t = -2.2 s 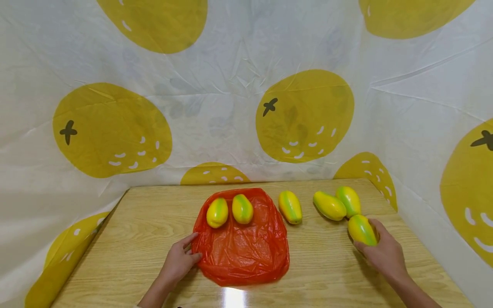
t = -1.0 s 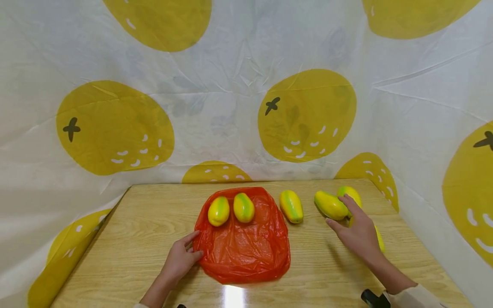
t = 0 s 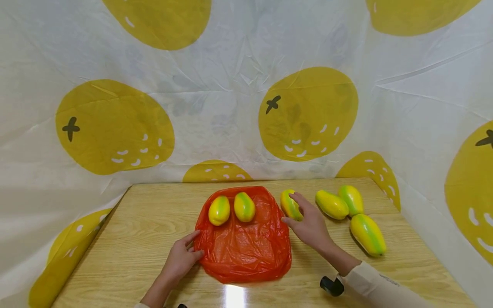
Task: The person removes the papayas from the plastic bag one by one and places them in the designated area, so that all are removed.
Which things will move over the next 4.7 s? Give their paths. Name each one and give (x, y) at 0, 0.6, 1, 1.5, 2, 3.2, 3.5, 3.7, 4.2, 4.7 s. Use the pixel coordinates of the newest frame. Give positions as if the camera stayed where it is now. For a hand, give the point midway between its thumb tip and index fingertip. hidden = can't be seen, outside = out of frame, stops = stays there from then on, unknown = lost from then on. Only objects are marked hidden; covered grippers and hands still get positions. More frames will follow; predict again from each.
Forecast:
yellow-green papaya: (244, 207) (244, 207) (244, 207) (244, 207) (244, 207) (243, 205) (245, 204) (246, 203) (256, 203) (266, 205)
right hand: (293, 207) (274, 206) (264, 204) (254, 201) (246, 200) (243, 205) (247, 205) (249, 205) (259, 205) (268, 208)

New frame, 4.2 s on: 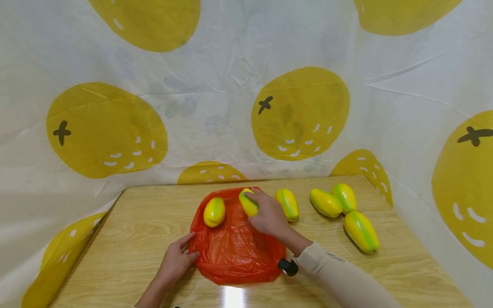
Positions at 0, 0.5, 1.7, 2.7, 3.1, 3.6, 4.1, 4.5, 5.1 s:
yellow-green papaya: (250, 204) (260, 205) (287, 211) (312, 218) (318, 220) (325, 222) (329, 225) stops
right hand: (253, 205) (262, 208) (290, 215) (313, 222) (321, 223) (328, 226) (330, 229) stops

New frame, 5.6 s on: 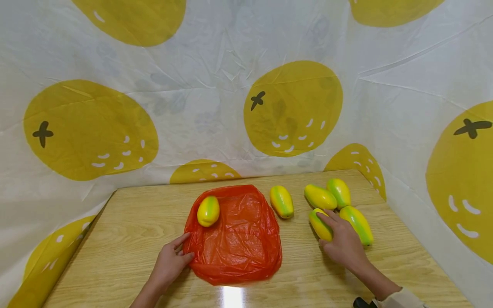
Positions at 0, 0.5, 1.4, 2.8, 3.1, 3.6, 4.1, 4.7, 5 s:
right hand: (325, 228) (325, 231) (315, 227) (256, 216) (250, 214) (236, 211) (222, 207) (216, 205) (213, 203)

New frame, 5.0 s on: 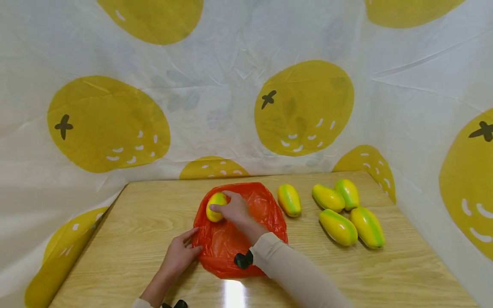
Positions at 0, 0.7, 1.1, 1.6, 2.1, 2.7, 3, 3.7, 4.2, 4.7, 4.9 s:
yellow-green papaya: (216, 206) (218, 208) (221, 208) (234, 208) (245, 209) (259, 210) (269, 211) (288, 217) (298, 222) (305, 224) (306, 225)
right hand: (221, 200) (220, 203) (223, 204) (235, 203) (246, 204) (262, 205) (272, 206) (292, 215) (301, 221) (309, 224) (310, 224)

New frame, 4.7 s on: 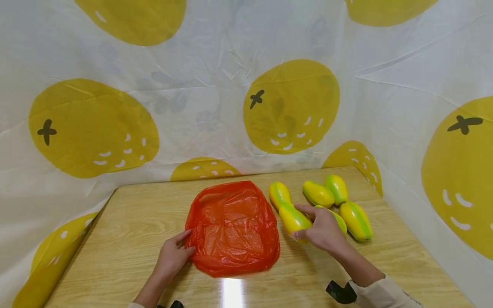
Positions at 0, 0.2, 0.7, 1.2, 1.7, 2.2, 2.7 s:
right hand: (300, 221) (301, 221) (302, 224) (303, 225) (304, 227) stops

